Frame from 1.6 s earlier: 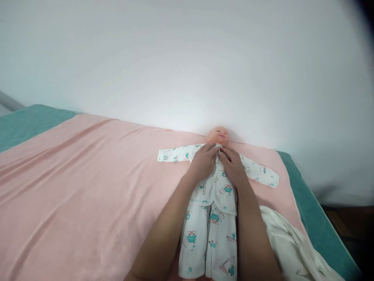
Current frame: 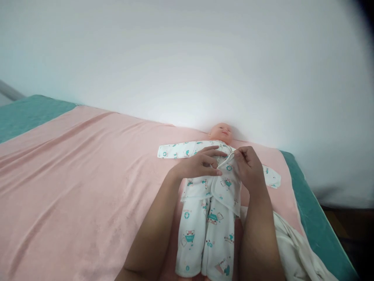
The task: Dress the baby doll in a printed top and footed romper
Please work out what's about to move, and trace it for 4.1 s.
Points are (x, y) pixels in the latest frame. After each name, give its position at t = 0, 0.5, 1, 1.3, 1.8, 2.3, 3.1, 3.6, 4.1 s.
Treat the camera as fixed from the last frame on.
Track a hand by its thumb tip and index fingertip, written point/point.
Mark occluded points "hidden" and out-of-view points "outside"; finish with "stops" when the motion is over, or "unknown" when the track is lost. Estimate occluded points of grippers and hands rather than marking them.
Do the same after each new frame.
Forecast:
printed baby top: (216, 176) (215, 175) (215, 158) (215, 156) (203, 157) (186, 166) (184, 173) (182, 175) (243, 166)
left hand: (222, 174)/(215, 178) (223, 169)/(210, 170) (186, 143)/(183, 142) (193, 147)/(196, 142) (181, 147)/(180, 146) (183, 150)/(184, 144) (176, 150)/(179, 140) (184, 155)/(188, 142) (231, 157)/(238, 152)
right hand: (235, 153)/(233, 155) (222, 163)/(227, 173) (250, 157)/(250, 156) (240, 160)/(236, 149) (219, 152)/(217, 142) (190, 154)/(190, 147) (196, 150)/(193, 141) (236, 156)/(236, 148) (246, 166)/(245, 154)

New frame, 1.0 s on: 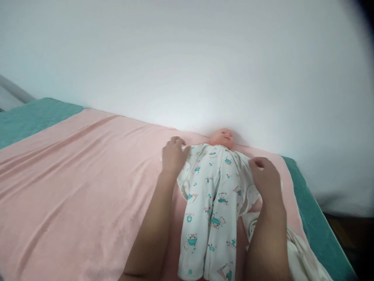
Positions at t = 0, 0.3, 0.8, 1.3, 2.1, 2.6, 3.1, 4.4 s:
baby doll: (215, 175) (215, 175) (215, 175) (220, 177) (221, 177) (220, 176) (221, 176) (203, 169)
printed baby top: (217, 162) (219, 160) (210, 160) (194, 169) (192, 175) (189, 177) (242, 169) (240, 179)
left hand: (189, 148)/(186, 146) (196, 151)/(198, 146) (184, 151)/(183, 150) (186, 153)/(187, 147) (179, 154)/(183, 144) (187, 159)/(192, 146) (233, 162)/(240, 157) (234, 159)/(237, 153)
right hand: (252, 162)/(252, 161) (242, 165)/(238, 154) (222, 157)/(220, 147) (193, 157)/(193, 151) (199, 154)/(196, 145) (238, 161)/(238, 153) (248, 171)/(247, 159) (265, 172)/(260, 163)

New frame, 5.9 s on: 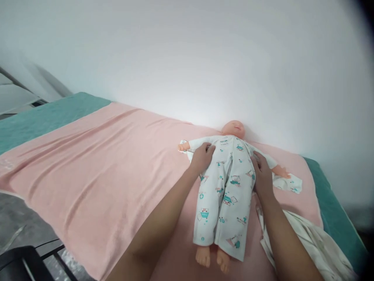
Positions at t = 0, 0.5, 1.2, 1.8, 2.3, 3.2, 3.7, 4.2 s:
printed baby pants: (224, 194) (223, 194) (224, 215) (223, 213) (223, 217) (221, 219) (222, 218) (222, 216)
left hand: (214, 146)/(213, 145) (235, 142)/(231, 140) (238, 173)/(232, 173) (219, 150)/(203, 161) (203, 174)/(197, 189) (217, 190)/(221, 181) (212, 187)/(214, 186) (211, 182)/(205, 187)
right hand: (252, 158)/(252, 152) (235, 164)/(243, 146) (239, 177)/(238, 180) (232, 177)/(234, 179) (239, 180)/(235, 181) (237, 192)/(237, 197) (244, 190)/(244, 194) (241, 193)/(247, 201)

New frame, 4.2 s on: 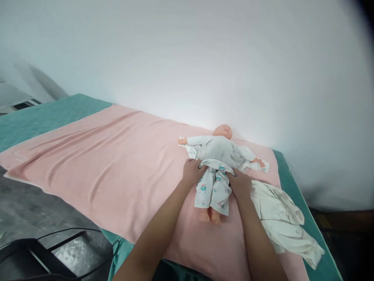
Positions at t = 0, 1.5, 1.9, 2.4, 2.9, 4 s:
printed baby pants: (214, 186) (211, 198) (209, 207) (205, 273) (230, 267) (243, 189)
left hand: (205, 165)/(201, 169) (203, 204)/(201, 199) (201, 222)/(202, 218) outside/(203, 273) unknown
right hand: (228, 171)/(232, 178) (218, 219)/(220, 214) (214, 246)/(217, 225) outside unknown

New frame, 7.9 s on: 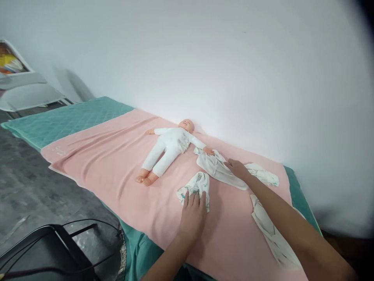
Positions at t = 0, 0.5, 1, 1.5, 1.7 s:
printed baby top: (231, 171) (230, 172) (226, 174) (217, 182) (212, 189)
printed baby pants: (196, 191) (212, 198) (213, 196) (207, 199) (202, 208)
left hand: (202, 207)/(205, 193) (241, 229)/(247, 209) (225, 219)/(232, 217) (209, 215)/(215, 222) (213, 221)/(220, 214)
right hand: (225, 163)/(228, 166) (225, 176)/(228, 169) (222, 176)/(219, 175) (213, 205)/(212, 191) (221, 213)/(213, 207)

